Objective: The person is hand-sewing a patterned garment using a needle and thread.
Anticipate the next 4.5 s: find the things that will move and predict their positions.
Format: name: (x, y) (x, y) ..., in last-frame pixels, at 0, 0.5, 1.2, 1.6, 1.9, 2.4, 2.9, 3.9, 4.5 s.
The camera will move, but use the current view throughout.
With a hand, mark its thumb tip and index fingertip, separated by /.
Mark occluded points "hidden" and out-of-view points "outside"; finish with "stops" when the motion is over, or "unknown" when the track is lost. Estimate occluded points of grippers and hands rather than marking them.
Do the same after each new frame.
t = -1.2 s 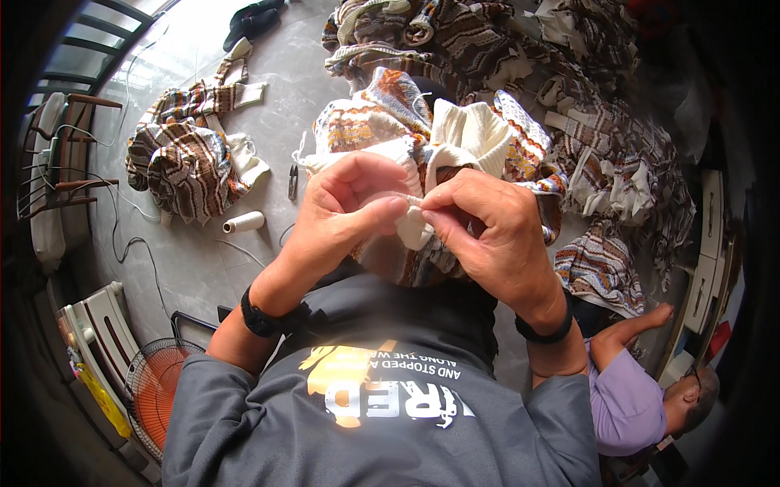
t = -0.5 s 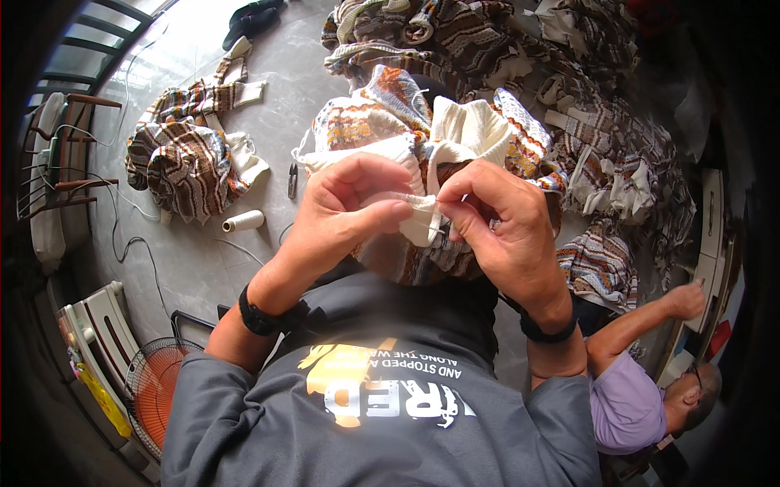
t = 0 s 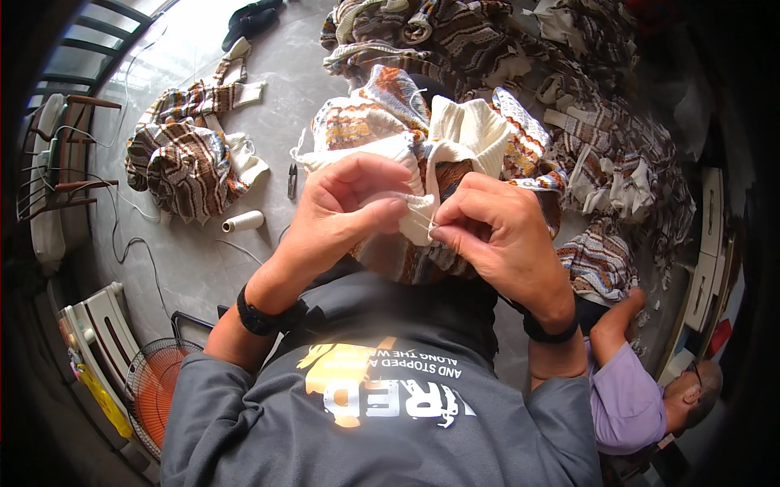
sewing needle with white thread: (431, 223) (432, 219) (429, 241) (428, 242) (428, 247) hidden hidden hidden hidden
left hand: (396, 206)/(404, 176) (394, 212)/(402, 182) (387, 210)/(377, 215) (387, 214)/(377, 219) (387, 219)/(377, 222) (385, 226)/(385, 225) (395, 225)/(380, 229) (395, 199)/(404, 180) (418, 209)/(417, 165)
right hand: (441, 230)/(446, 221) (438, 232)/(439, 212) (434, 236)/(437, 233) (431, 238)/(444, 235) (432, 237)/(447, 233) (429, 249)/(429, 251) (422, 251)/(422, 249) (443, 198)/(432, 198) (439, 199)/(436, 188)

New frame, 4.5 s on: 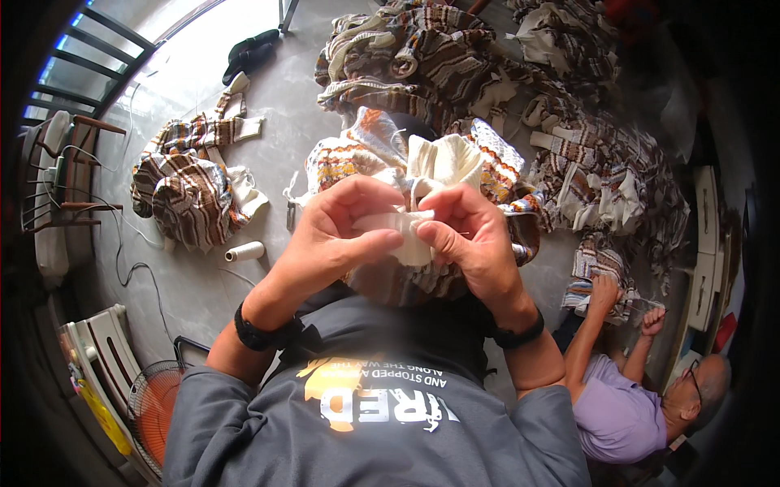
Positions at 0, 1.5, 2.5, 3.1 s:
sewing needle with white thread: hidden hidden (423, 245) (417, 156)
left hand: (399, 238)/(398, 199) (402, 219)/(402, 177) (405, 238)/(408, 205) (414, 235)/(415, 203)
right hand: (419, 228)/(417, 218) (430, 222)/(433, 229) (431, 248)/(440, 239) (424, 160)/(439, 162)

